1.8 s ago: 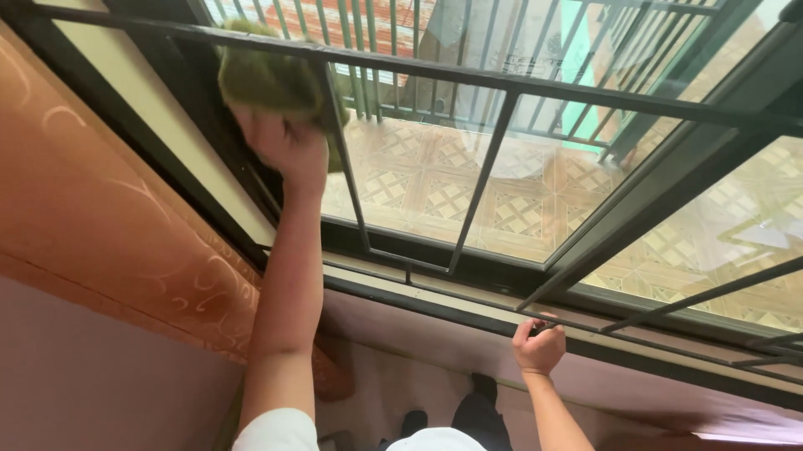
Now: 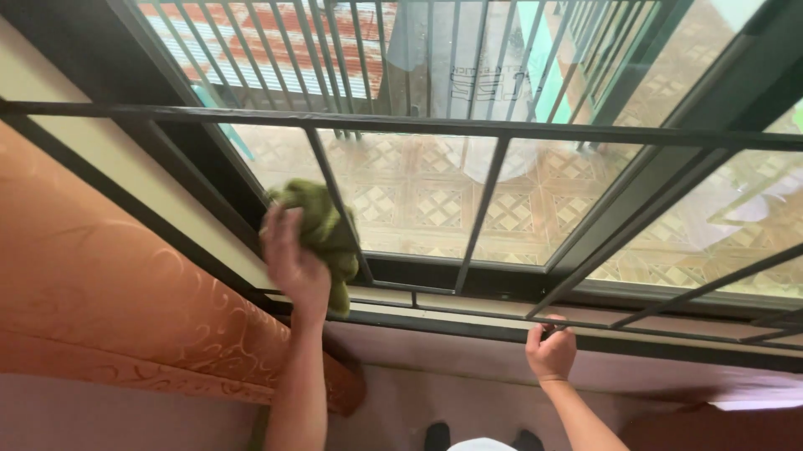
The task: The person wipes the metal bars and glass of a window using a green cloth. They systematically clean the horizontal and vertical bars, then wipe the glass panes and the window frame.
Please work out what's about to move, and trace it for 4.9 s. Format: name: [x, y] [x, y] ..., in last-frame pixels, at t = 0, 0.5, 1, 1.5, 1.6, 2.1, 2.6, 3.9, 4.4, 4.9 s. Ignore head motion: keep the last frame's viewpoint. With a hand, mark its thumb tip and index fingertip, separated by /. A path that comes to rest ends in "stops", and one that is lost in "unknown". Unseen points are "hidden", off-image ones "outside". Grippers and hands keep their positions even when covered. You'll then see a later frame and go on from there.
green cloth: [319, 236] [382, 109] [637, 98] [453, 124] [379, 133] [430, 253] [581, 198] hidden [530, 252] [598, 258]
left hand: [304, 223]/[319, 221] [372, 131]/[328, 99] [658, 98]/[698, 67] [437, 113]/[459, 97] [401, 136]/[399, 109] [414, 256]/[420, 228] [549, 200]/[559, 170] unknown
right hand: [542, 326]/[544, 325] [542, 328]/[548, 322] [543, 329]/[545, 325] [545, 332]/[548, 328] [547, 333]/[550, 329] [561, 366]/[567, 338] [563, 293]/[559, 283] [562, 304]/[551, 299] [604, 267]/[589, 257] [659, 254]/[667, 258]

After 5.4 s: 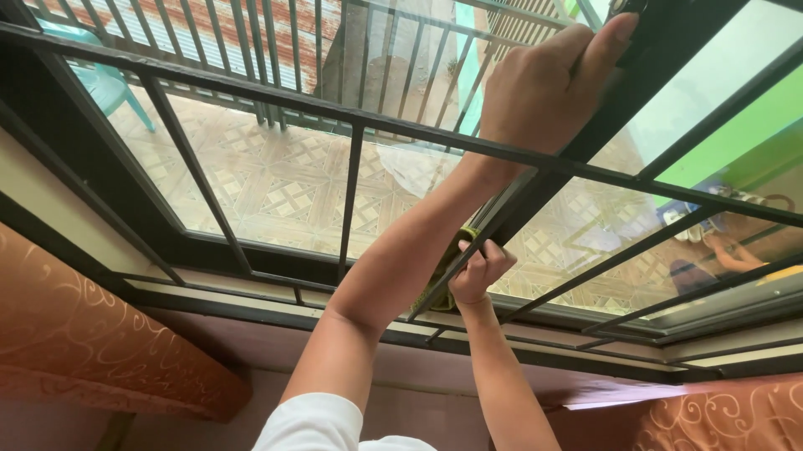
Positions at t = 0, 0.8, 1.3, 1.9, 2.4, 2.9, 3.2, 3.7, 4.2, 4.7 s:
green cloth: [449, 266] [455, 265] [450, 264] [452, 261] [436, 265] [423, 279] [403, 275] [415, 288] [436, 287] [450, 285]
black-framed sliding window pane: [314, 132] [314, 132] [314, 132] [314, 132] [314, 132] [294, 121] [274, 121] [294, 122] [331, 122] [367, 119]
left hand: [622, 36]/[575, 89] outside/[629, 85] [632, 24]/[625, 59] unknown
right hand: [471, 248]/[466, 242] [475, 250]/[462, 247] [470, 253]/[459, 246] [475, 244]/[493, 241] [479, 236]/[502, 237] [457, 238]/[476, 242] [425, 236]/[449, 238] [439, 244]/[462, 236] [468, 249]/[495, 240] [479, 250]/[507, 240]

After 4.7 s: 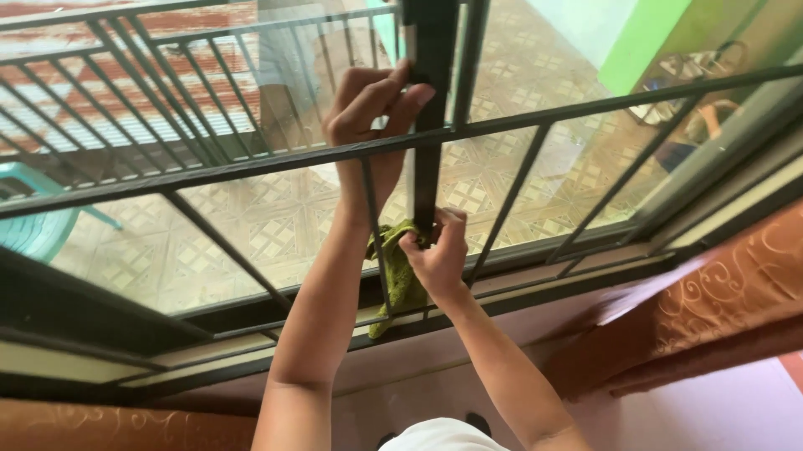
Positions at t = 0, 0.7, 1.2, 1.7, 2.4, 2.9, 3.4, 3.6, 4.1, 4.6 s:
green cloth: [398, 273] [393, 275] [392, 274] [394, 271] [394, 274] [397, 274] [398, 274] [396, 274] [399, 274] [455, 282]
black-framed sliding window pane: [232, 160] [219, 175] stops
left hand: [424, 91]/[412, 69] outside/[356, 1] outside outside [408, 31]/[405, 35] outside/[374, 52] [402, 5]/[367, 49] [391, 26]/[378, 50] [369, 110]/[368, 95] [434, 307]/[424, 264]
right hand: [412, 229]/[432, 211] [412, 230]/[437, 211] [412, 229]/[434, 215] [412, 229]/[434, 215] [412, 229]/[434, 214] [413, 232]/[437, 218] [413, 234]/[438, 219] [413, 233]/[438, 217] [418, 238]/[430, 236] [495, 313]/[511, 309]

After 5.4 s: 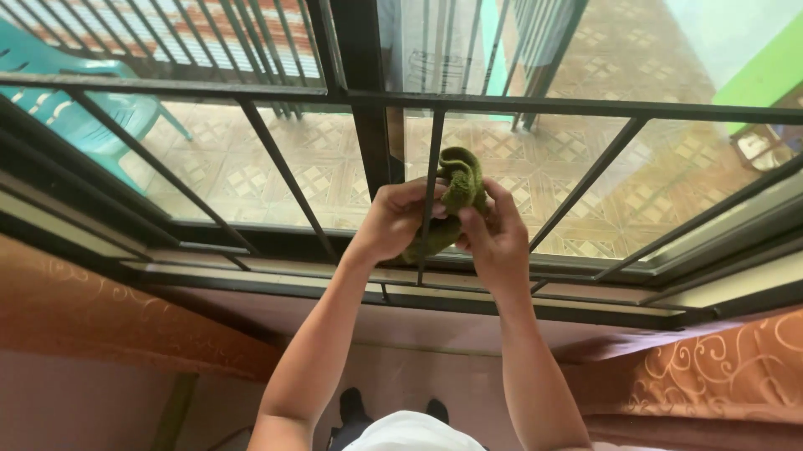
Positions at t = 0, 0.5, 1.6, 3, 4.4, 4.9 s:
green cloth: [452, 200] [510, 175] [519, 104] [595, 187] [538, 128] [550, 20]
left hand: [443, 203]/[452, 191] [396, 257]/[403, 251] [400, 266]/[406, 264] [433, 287]/[442, 282] [526, 165]/[504, 122] [557, 50]/outside
right hand: [464, 209]/[477, 182] [455, 156]/[467, 152] [477, 100]/[487, 86] [552, 155]/[541, 141] [583, 158]/[643, 134] [588, 67]/[614, 43]

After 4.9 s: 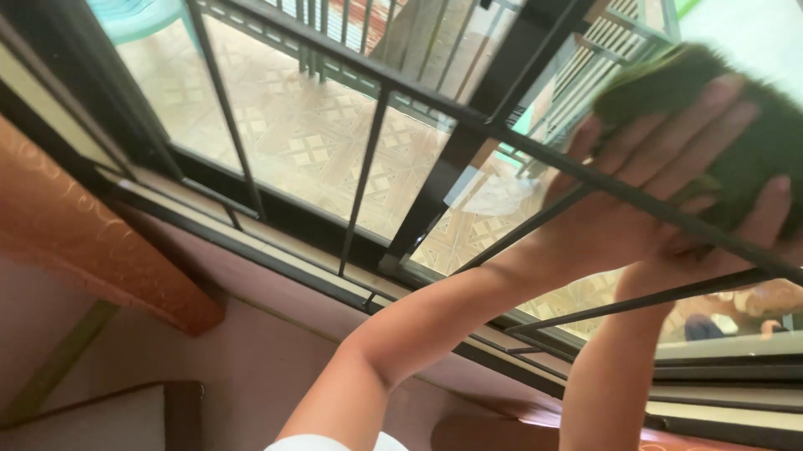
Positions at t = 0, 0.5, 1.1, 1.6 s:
green cloth: [709, 140] [546, 273] [752, 241] [616, 243]
left hand: [705, 173]/[747, 112] [518, 288]/[529, 255] [719, 205]/[705, 170] [590, 251]/[591, 213]
right hand: [717, 197]/[772, 195] [543, 288]/[578, 274] [696, 201]/[771, 193] [593, 249]/[651, 239]

